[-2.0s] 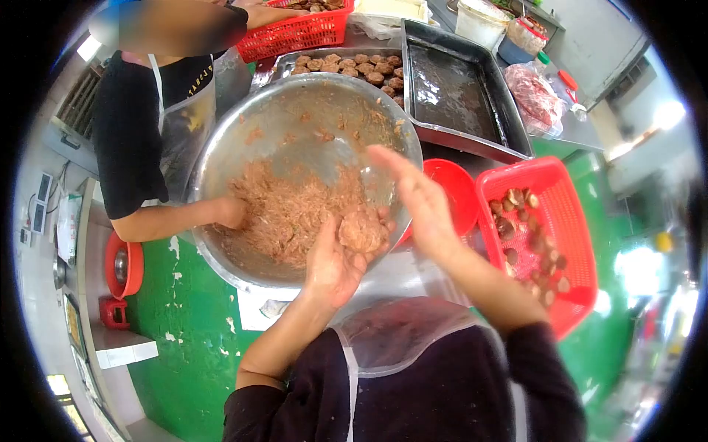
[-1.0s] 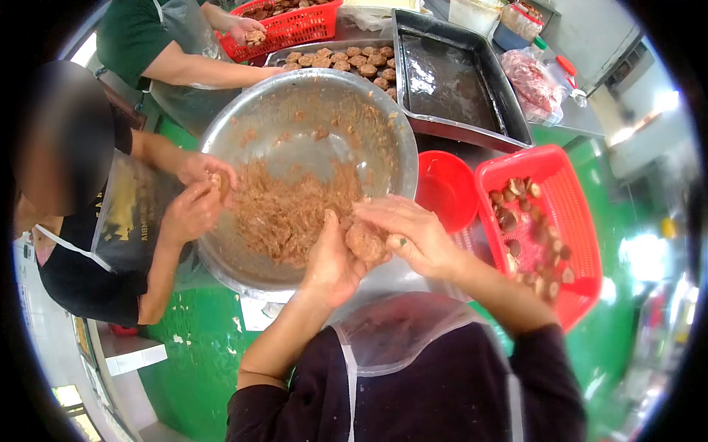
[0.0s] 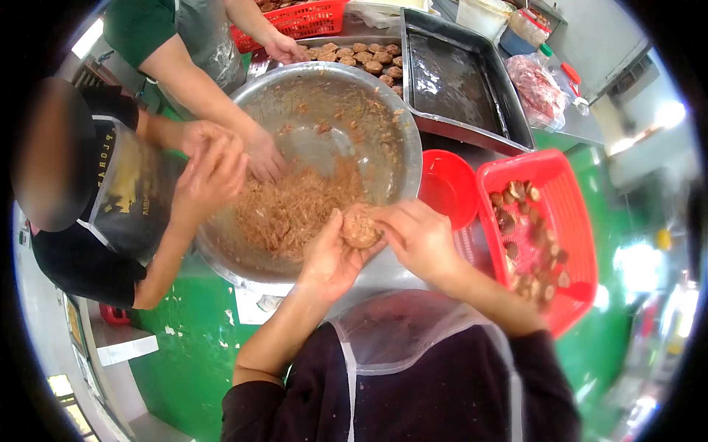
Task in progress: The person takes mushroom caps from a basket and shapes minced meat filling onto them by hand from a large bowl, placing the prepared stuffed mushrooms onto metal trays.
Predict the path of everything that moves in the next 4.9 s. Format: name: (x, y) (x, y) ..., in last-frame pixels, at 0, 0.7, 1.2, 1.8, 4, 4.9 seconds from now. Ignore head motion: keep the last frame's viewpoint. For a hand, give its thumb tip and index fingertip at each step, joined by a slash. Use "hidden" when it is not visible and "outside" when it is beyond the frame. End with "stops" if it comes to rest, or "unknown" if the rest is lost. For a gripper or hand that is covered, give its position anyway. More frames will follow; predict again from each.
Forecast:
meat-stuffed mushroom cap: (361, 227) (371, 168) (378, 132) (362, 57) hidden hidden
left hand: (333, 210)/(365, 206) (308, 202)/(363, 196) (356, 110)/(390, 117) (371, 49)/(368, 53) (273, 213)/(282, 213) (485, 246)/(481, 238)
right hand: (386, 227)/(380, 215) (365, 242)/(343, 212) (447, 141)/(443, 104) (528, 157)/(525, 150) (334, 185)/(323, 172) (580, 318)/(572, 321)

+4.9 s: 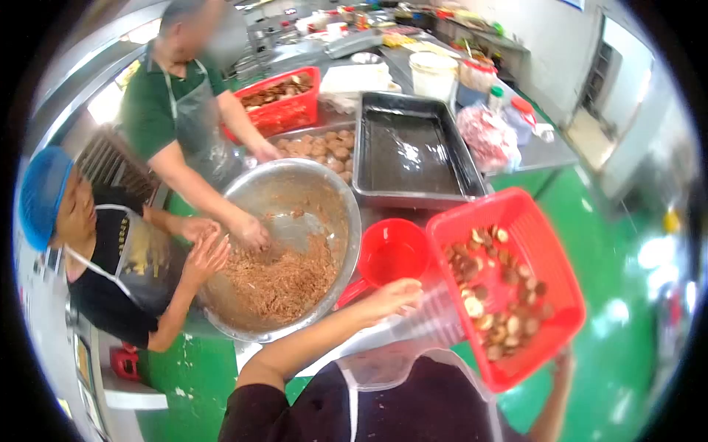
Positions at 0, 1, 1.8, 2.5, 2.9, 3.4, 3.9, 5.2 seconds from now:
red plastic basket of mushrooms: (506, 285) (507, 273) (568, 270) (400, 132) (379, 132) (381, 133) (382, 123) (361, 107)
left hand: (417, 293)/(420, 287) (453, 277)/(451, 284) (499, 258)/(503, 246) (290, 136)/(294, 131) (287, 138)/(289, 134) (300, 136)/(301, 133) (300, 129)/(298, 128) (293, 116)/(289, 115)
right hand: (569, 341)/(562, 347) (576, 328)/(567, 325) (601, 309)/(606, 298) (490, 91)/(488, 81) (432, 77)/(433, 67) (428, 78)/(429, 70) (430, 74)/(428, 69) (399, 60)/(400, 53)

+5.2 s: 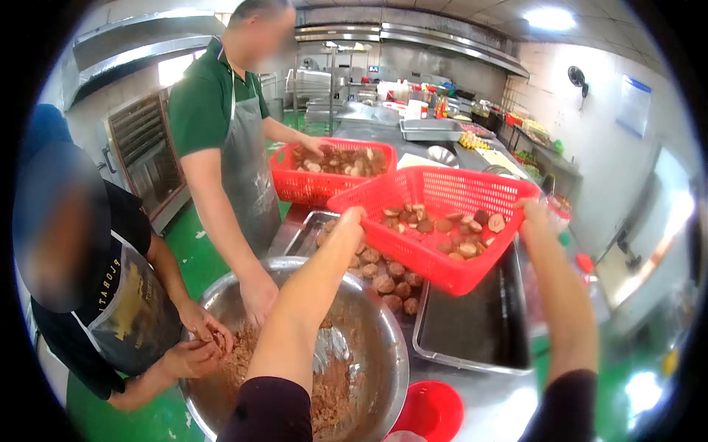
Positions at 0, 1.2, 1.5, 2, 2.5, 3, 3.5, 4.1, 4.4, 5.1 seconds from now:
red plastic basket of mushrooms: (436, 225) (426, 220) (426, 220) (422, 218) (421, 230) (418, 217) (415, 219) stops
left hand: (365, 216)/(361, 212) (358, 208)/(352, 205) (358, 208)/(352, 206) (351, 207)/(347, 204) (357, 219)/(355, 215) (354, 206)/(353, 200) (351, 208)/(350, 202) (350, 213)/(351, 209) (353, 213)/(352, 209) (345, 210)/(344, 207)
right hand: (513, 202)/(514, 192) (497, 190)/(499, 186) (497, 191)/(499, 186) (493, 189)/(495, 183) (491, 203)/(493, 195) (491, 193)/(492, 185) (487, 194)/(487, 186) (487, 201)/(486, 193) (488, 206)/(487, 197) (488, 199)/(489, 191)

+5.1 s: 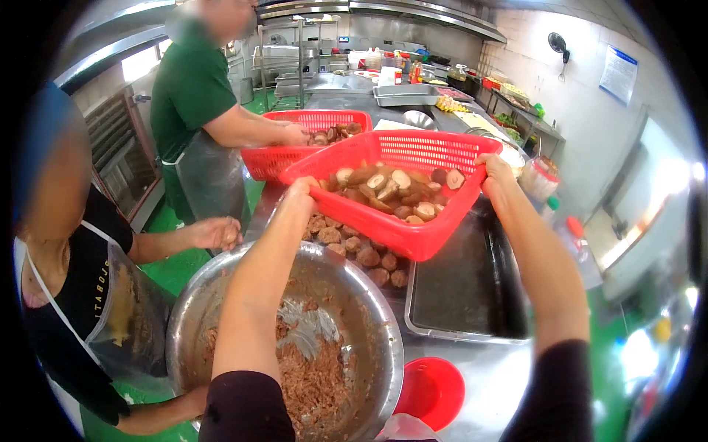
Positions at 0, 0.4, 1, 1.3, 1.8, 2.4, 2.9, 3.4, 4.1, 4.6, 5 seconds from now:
red plastic basket of mushrooms: (395, 190) (389, 193) (473, 288) (559, 437) outside (503, 415) stops
pale mushroom cap: hidden hidden hidden hidden hidden (538, 432) outside (217, 414) (207, 396) (260, 428) (269, 429)
left hand: (317, 182)/(316, 179) (312, 184)/(310, 181) (380, 243)/(380, 226) (532, 397)/(541, 371) outside/(479, 436) outside outside (220, 413)/(220, 403) (193, 390)/(201, 381) (246, 407)/(270, 406) (258, 416)/(275, 412)
right hand: (474, 160)/(474, 151) (467, 161)/(468, 152) (596, 312)/(596, 294) unknown

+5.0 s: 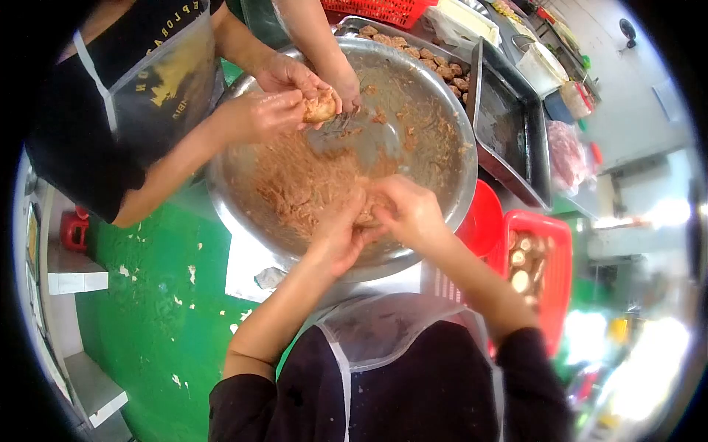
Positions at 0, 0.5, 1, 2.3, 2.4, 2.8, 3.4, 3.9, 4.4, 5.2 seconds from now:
pale mushroom cap: (366, 207) (339, 199) (347, 213) (301, 200) (302, 200) (306, 201) (369, 203) (423, 208) (424, 217) (426, 236)
left hand: (356, 189)/(372, 187) (324, 183)/(338, 181) (364, 206)/(362, 195) (279, 190)/(298, 183) (280, 189)/(299, 183) (283, 190)/(304, 185) (343, 184)/(371, 182) (419, 201)/(424, 180) (384, 213)/(438, 193) (438, 242)/(426, 196)
right hand: (377, 212)/(373, 189) (387, 194)/(379, 189) (354, 229)/(335, 199) (378, 203)/(372, 202) (381, 210)/(377, 211) (378, 215)/(378, 216) (384, 206)/(382, 191) (442, 200)/(432, 166) (431, 235)/(429, 222) (467, 231)/(434, 194)

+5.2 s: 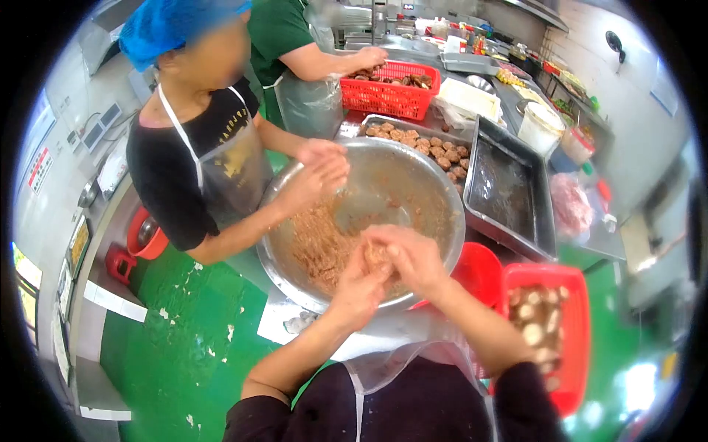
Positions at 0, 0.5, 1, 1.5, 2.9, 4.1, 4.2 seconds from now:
left hand: (386, 260)/(383, 236) (361, 237)/(386, 238) (349, 227)/(378, 227) (358, 235)/(375, 231) (350, 266)/(385, 257) (352, 234)/(365, 233) (350, 233)/(360, 230)
right hand: (392, 245)/(377, 229) (355, 260)/(362, 253) (370, 247)/(371, 235) (362, 240)/(356, 226) (375, 281)/(372, 276) (337, 230)/(338, 226) (337, 230)/(336, 226)

